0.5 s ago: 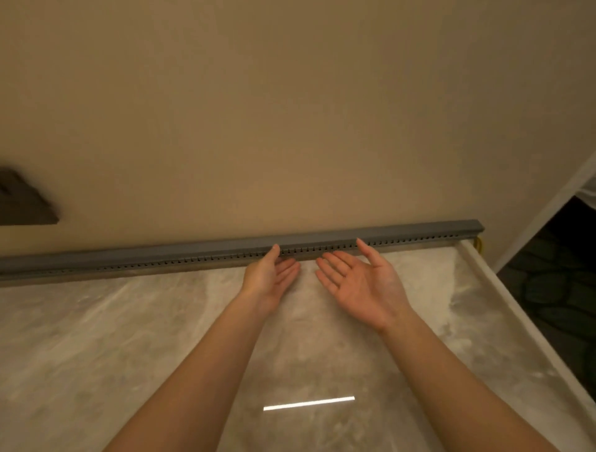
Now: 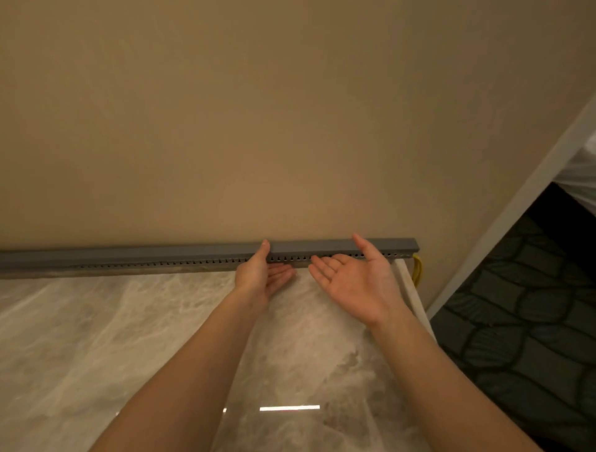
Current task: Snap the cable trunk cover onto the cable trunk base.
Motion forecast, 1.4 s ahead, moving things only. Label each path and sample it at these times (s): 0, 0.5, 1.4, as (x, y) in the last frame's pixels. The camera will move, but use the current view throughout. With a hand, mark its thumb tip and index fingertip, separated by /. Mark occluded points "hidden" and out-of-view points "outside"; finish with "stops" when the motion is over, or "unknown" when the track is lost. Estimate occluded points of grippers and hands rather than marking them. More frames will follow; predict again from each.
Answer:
left hand: (271, 239)/(280, 259) (268, 240)/(282, 265) (280, 243)/(298, 268)
right hand: (347, 234)/(330, 256) (359, 258)/(353, 250) (371, 259)/(414, 233)

